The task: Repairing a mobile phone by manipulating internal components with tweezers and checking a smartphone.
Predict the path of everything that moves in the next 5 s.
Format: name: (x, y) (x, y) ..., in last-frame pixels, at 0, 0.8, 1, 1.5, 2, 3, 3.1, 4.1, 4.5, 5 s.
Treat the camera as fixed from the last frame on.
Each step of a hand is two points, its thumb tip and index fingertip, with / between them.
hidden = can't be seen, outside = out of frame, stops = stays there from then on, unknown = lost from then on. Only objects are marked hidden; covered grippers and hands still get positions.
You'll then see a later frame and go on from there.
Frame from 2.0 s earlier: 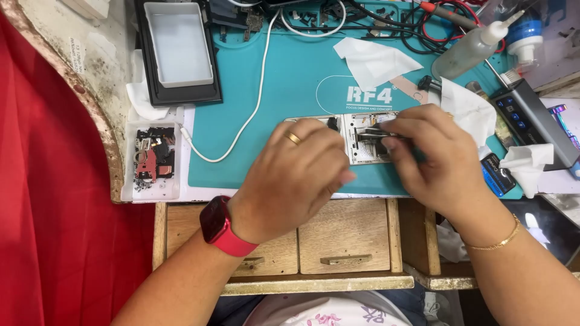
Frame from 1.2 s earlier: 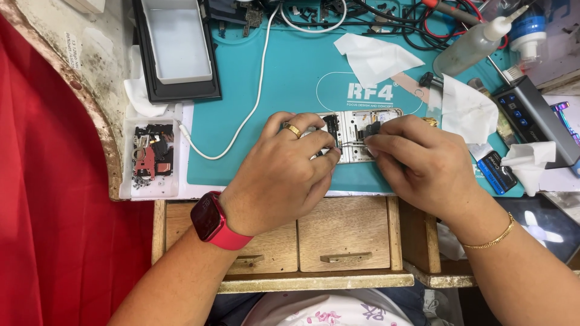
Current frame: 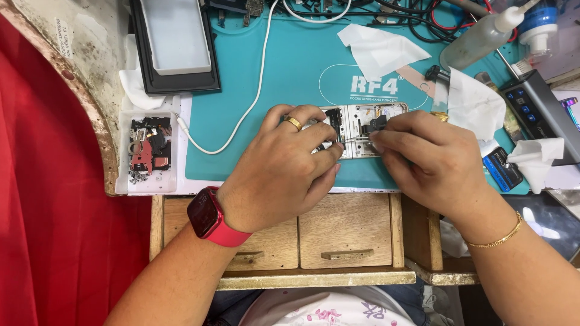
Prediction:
curved metal tweezers: (364, 138) (376, 138) (377, 138) (378, 138) (378, 138) (377, 139) (376, 139) stops

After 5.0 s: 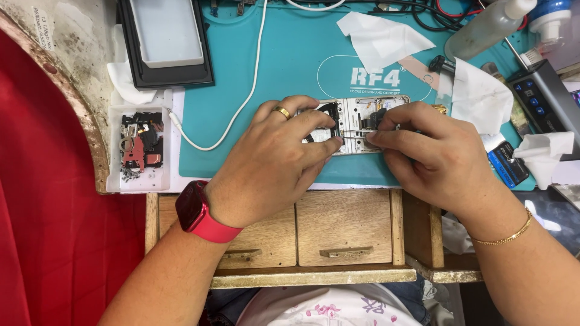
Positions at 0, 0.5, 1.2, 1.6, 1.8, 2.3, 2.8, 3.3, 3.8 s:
curved metal tweezers: (372, 132) (367, 128) (364, 130) (363, 130) (364, 129) (378, 129) (381, 126) (367, 127) (413, 102)
left hand: (329, 151)/(336, 148) (325, 152)/(339, 144) (326, 151)/(338, 145) (327, 150)/(338, 145) (326, 151)/(337, 145) (327, 149)/(338, 143) (327, 148)/(338, 143) (328, 149)/(338, 145) (328, 145)/(344, 133)
right hand: (388, 139)/(372, 141) (392, 134)/(371, 130) (389, 135)/(369, 130) (390, 135)/(368, 130) (389, 135)/(370, 129) (386, 135)/(366, 131) (390, 130)/(370, 128) (392, 133)/(368, 127) (424, 104)/(415, 97)

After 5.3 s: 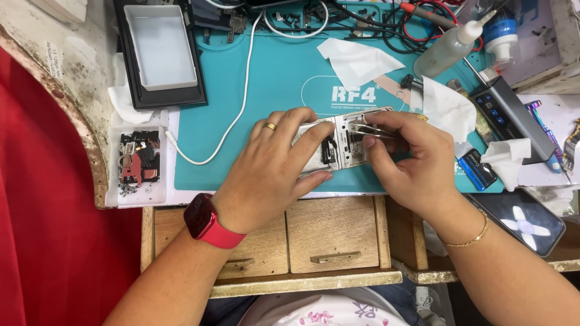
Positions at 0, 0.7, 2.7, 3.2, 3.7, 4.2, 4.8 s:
curved metal tweezers: (373, 131) (376, 130) (374, 126) (379, 120) (379, 123) (381, 123) (398, 126)
left hand: (330, 173)/(328, 127) (326, 176)/(325, 138) unknown
right hand: (372, 137)/(371, 122) (372, 136)/(370, 123) (374, 135)/(369, 119) (374, 128)/(373, 113) (374, 130)/(374, 117) (374, 128)/(374, 116) (402, 127)/(384, 111)

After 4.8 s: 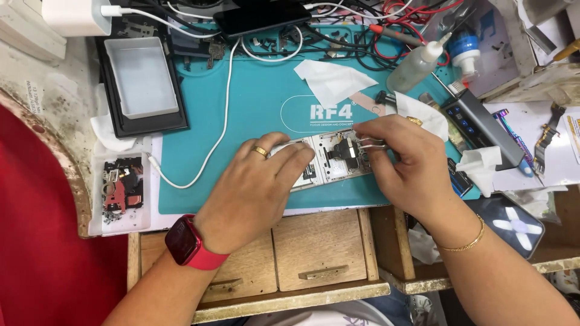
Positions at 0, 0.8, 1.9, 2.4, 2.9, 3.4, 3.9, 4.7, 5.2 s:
opened foldable phone: (316, 161) (283, 170) (315, 161) stops
curved metal tweezers: (372, 143) (314, 153) (446, 135) (353, 141) (350, 143) (379, 150) (383, 148) (340, 154) (348, 144)
left hand: (280, 171)/(309, 155) (277, 195)/(279, 165) (305, 183)/(310, 157) (308, 180)/(328, 156) (308, 182)/(321, 161) (304, 184)/(319, 160) (307, 183)/(320, 159) (308, 181)/(325, 158) (308, 182)/(326, 157)
right hand: (377, 144)/(358, 130) (297, 161)/(302, 129) (430, 120)/(428, 113) (333, 152)/(344, 118) (352, 157)/(345, 112) (376, 126)/(353, 89) (379, 139)/(357, 122) (345, 156)/(329, 127) (342, 154)/(332, 122)

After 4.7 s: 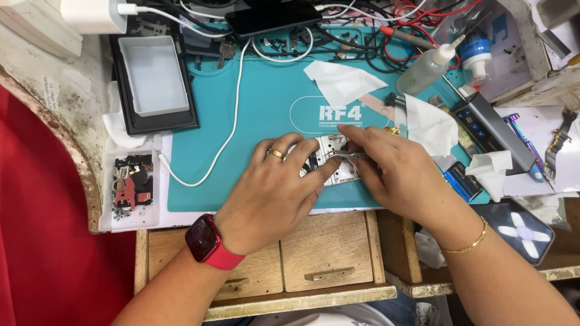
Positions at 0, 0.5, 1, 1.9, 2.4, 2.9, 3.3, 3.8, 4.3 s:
curved metal tweezers: (353, 156) (362, 146) (390, 151) (369, 156) (366, 155) (416, 131) (452, 115) (402, 114) (409, 109)
left hand: (321, 182)/(339, 159) (322, 183)/(340, 158) (319, 183)/(336, 159) (307, 178)/(311, 181) (307, 184)/(315, 176) (306, 184)/(313, 177) (306, 184)/(315, 175) (304, 184)/(318, 167) (300, 182)/(317, 160)
right hand: (359, 158)/(343, 128) (355, 156)/(347, 123) (395, 169)/(372, 151) (378, 157)/(357, 145) (367, 161)/(362, 151) (414, 130)/(411, 113) (442, 120)/(448, 102) (407, 123)/(401, 105) (427, 115)/(415, 103)

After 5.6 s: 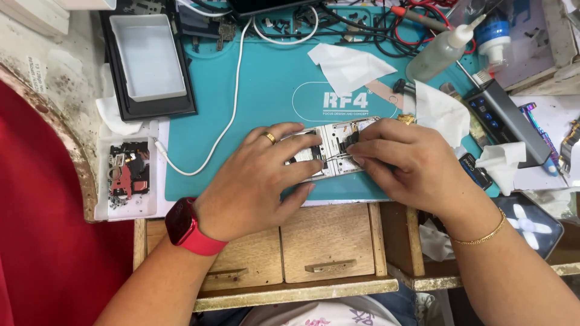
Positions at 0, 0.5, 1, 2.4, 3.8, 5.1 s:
curved metal tweezers: (345, 157) (343, 158) (343, 157) (342, 157) (356, 144) (346, 154)
left hand: (311, 184)/(318, 169) (310, 182)/(319, 172) (311, 183)/(319, 172) (305, 182)/(320, 172) (298, 174)/(315, 167) (297, 175)/(318, 164)
right hand: (358, 155)/(351, 155) (356, 157)/(350, 156) (360, 156)/(353, 153) (361, 158)/(353, 155) (388, 148)/(361, 151) (380, 153)/(355, 157)

